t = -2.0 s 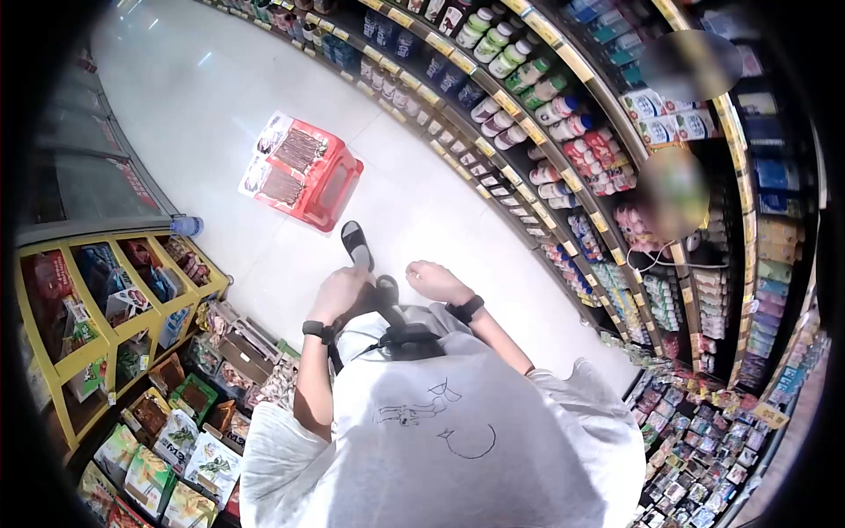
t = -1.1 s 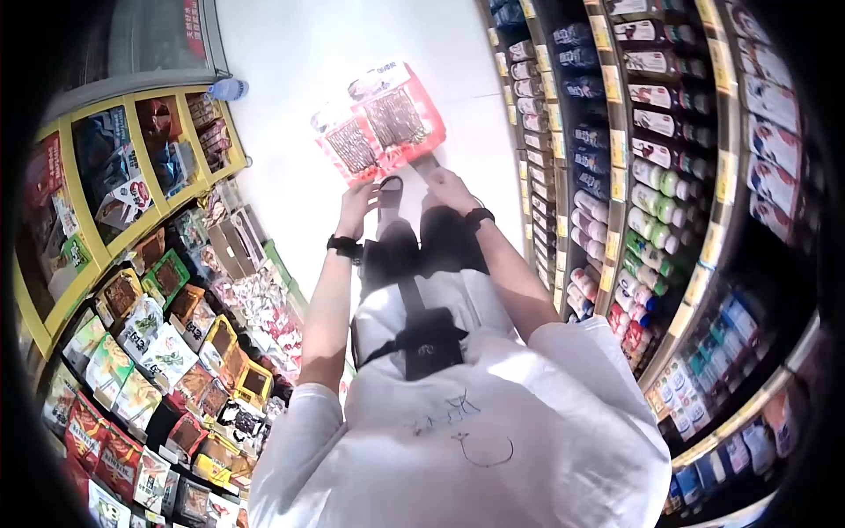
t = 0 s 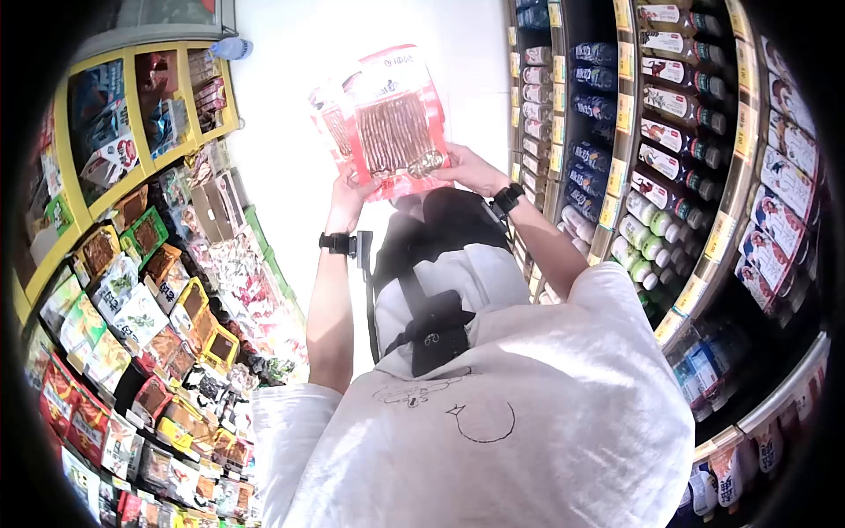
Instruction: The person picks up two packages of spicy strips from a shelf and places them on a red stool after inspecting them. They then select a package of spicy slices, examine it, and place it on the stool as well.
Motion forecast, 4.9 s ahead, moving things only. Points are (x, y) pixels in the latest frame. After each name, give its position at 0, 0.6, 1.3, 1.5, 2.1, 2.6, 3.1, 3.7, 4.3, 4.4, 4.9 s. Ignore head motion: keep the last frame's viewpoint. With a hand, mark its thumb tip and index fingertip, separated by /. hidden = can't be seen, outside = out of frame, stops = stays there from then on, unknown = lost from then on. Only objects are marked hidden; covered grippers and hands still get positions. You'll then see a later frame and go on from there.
red and white spicy strips package: (393, 125) (284, 299) (302, 388) (304, 406) (303, 422) (279, 418) (252, 424) (236, 421) (210, 413) (207, 409) (181, 403)
left hand: (377, 180)/(372, 164) (349, 350)/(340, 335) (351, 410)/(345, 404) (353, 425)/(351, 418) (343, 440)/(335, 436) (305, 433)/(297, 429) (278, 433)/(273, 430) (262, 430)/(256, 428) (231, 426)/(226, 423) (228, 417)/(223, 417) (204, 417)/(199, 417)
right hand: (433, 172)/(419, 150) (363, 328)/(356, 318) (353, 403)/(348, 394) (352, 417)/(348, 409) (341, 427)/(340, 421) (290, 420)/(274, 412) (266, 430)/(262, 425) (249, 428)/(243, 423) (216, 421)/(216, 416) (212, 420)/(212, 415) (193, 413)/(190, 408)

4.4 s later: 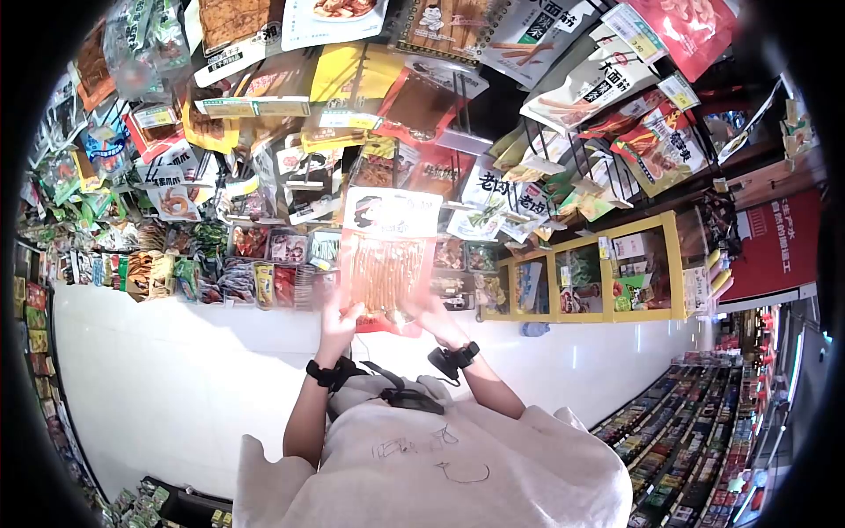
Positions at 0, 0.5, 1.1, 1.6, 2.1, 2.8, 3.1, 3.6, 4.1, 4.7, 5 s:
red and white spicy strips package: (387, 264) (420, 215) (423, 196) (421, 193) (417, 144) (422, 112) stops
left hand: (355, 304)/(351, 283) (383, 247)/(383, 228) (393, 219)/(390, 201) (395, 220)/(391, 203) (407, 161)/(404, 148) (398, 184)/(404, 161) (409, 181)/(415, 168) (412, 156)/(406, 139) (459, 233)/(465, 226) (477, 463)/(483, 464) (476, 458)/(480, 457)
right hand: (405, 300)/(398, 295) (425, 255)/(422, 246) (439, 225)/(438, 215) (438, 225)/(436, 215) (444, 165)/(445, 159) (434, 185)/(443, 172) (436, 291)/(429, 289) (461, 366)/(456, 362) (472, 427)/(469, 421) (466, 483)/(462, 482) (446, 492)/(442, 491)

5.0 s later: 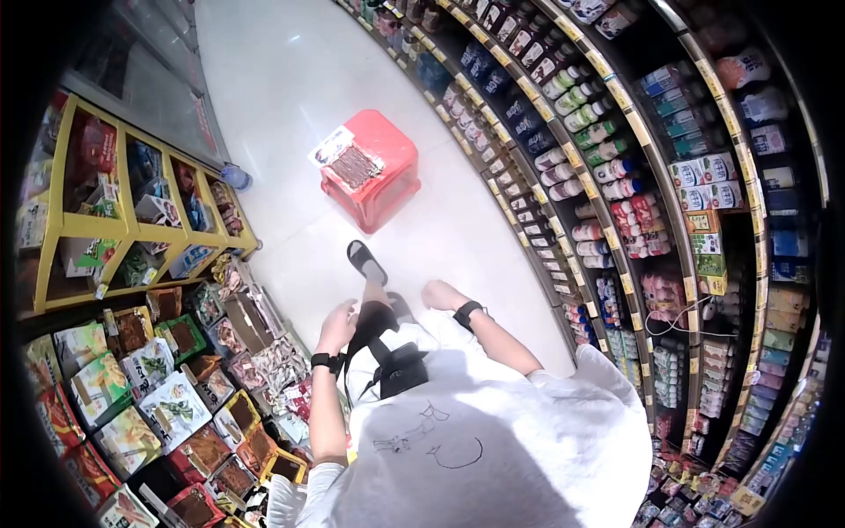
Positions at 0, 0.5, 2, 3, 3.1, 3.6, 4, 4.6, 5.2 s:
red and white spicy strips package: (347, 160) (347, 160) (350, 156) (365, 242) (365, 266) (403, 349) (384, 368) (306, 419) (247, 485)
left hand: (354, 315)/(354, 301) (327, 238)/(328, 229) (351, 191)/(351, 185) (393, 257)/(385, 256) (396, 276)/(391, 276) (432, 348)/(421, 354) (415, 367)/(408, 370) (327, 429)/(324, 425) (265, 496)/(264, 493)
right hand: (427, 301)/(427, 306) (422, 215)/(417, 219) (379, 150)/(377, 153) (395, 218)/(386, 220) (390, 240)/(382, 244) (400, 326)/(402, 325) (386, 336)/(385, 337) (290, 405)/(299, 402) (235, 468)/(240, 462)

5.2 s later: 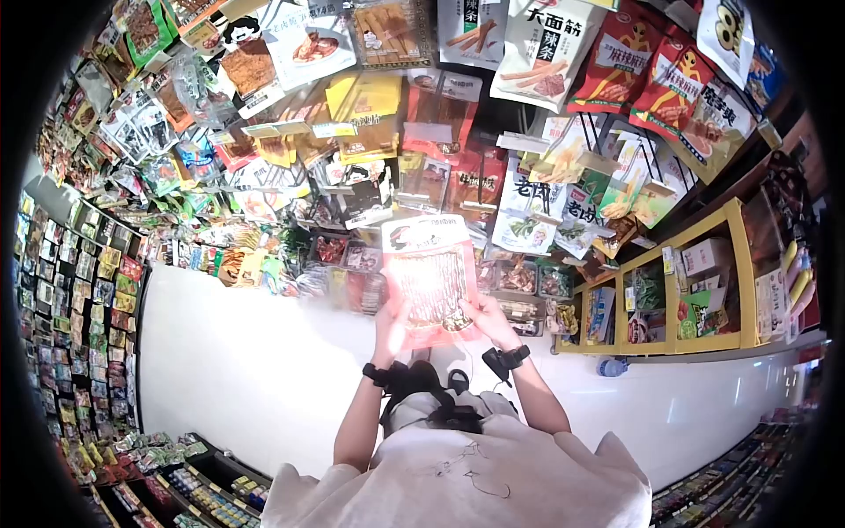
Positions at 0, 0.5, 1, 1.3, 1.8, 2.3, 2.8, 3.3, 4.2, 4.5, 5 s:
red and white spicy strips package: (432, 280) (419, 182) (429, 175) (430, 180) (426, 173) (425, 175) (431, 128) (438, 131) (432, 135) (431, 134) (437, 141)
left hand: (410, 303)/(411, 295) (392, 209)/(394, 207) (396, 197)/(399, 197) (396, 206)/(399, 209) (396, 199)/(399, 197) (396, 197)/(398, 195) (410, 132)/(406, 133) (420, 137)/(415, 131) (414, 161)/(411, 150) (412, 167)/(403, 154) (396, 176)/(387, 160)
right hand: (462, 303)/(461, 310) (442, 218)/(440, 216) (444, 215)/(442, 211) (447, 218)/(445, 216) (445, 209)/(442, 209) (445, 213)/(442, 213) (450, 149)/(459, 144) (452, 146)/(473, 134) (441, 165)/(449, 155) (440, 169)/(445, 159) (454, 175)/(471, 159)

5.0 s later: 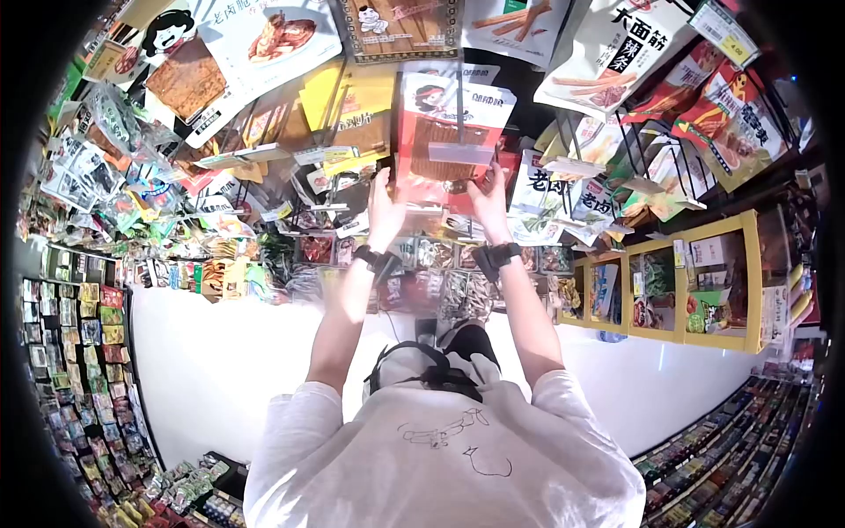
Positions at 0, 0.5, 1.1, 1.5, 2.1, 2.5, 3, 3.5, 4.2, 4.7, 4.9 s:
yellow spicy slices package: (350, 116) (350, 116) (354, 132) (346, 153) (345, 197) (375, 271) (486, 330) (509, 442) (552, 493) (586, 479) (592, 472)
left hand: (401, 187)/(386, 169) (351, 113)/(334, 94) (335, 123)/(337, 125) (319, 151)/(325, 145) (330, 229)/(321, 217) (356, 310)/(354, 301) (446, 355)/(451, 347) (477, 449)/(476, 448) (530, 500)/(523, 498) (567, 492)/(563, 493) (573, 483)/(569, 483)
right hand: (471, 183)/(490, 162) (427, 229)/(421, 227) (424, 235)/(418, 234) (378, 197)/(387, 178) (384, 224)/(383, 216) (405, 304)/(402, 286) (496, 376)/(488, 367) (501, 480)/(490, 472) (536, 519)/(526, 522) (584, 506)/(575, 511) (588, 501)/(583, 503)

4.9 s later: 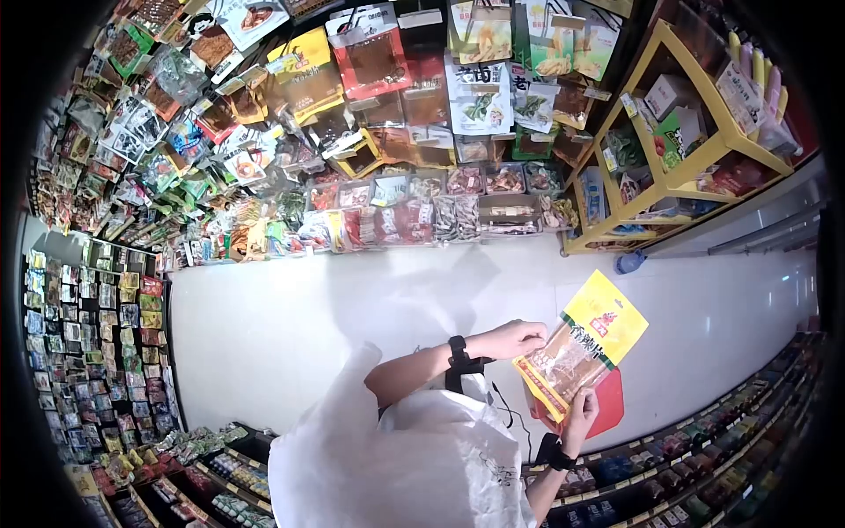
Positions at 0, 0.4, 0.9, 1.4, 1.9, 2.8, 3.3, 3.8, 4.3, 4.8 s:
yellow spicy slices package: (581, 346) (585, 366) (586, 410) (588, 397) (598, 388) (598, 388) (598, 388) (598, 388) hidden hidden
left hand: (542, 342)/(539, 345) (558, 368)/(561, 365) (569, 405)/(574, 399) (582, 397)/(582, 391) (581, 389)/(583, 376) (405, 427)/(408, 422) (407, 446)/(414, 440) (372, 404)/(375, 401) (326, 235)/(330, 226) (291, 113)/(283, 104)
right hand: (581, 390)/(575, 394) (582, 407)/(575, 406) (581, 442)/(573, 441) (583, 424)/(579, 423) (590, 424)/(588, 422) (529, 438)/(527, 439) (496, 398)/(496, 399) (456, 322)/(454, 324) (372, 215)/(371, 217) (314, 102)/(337, 87)

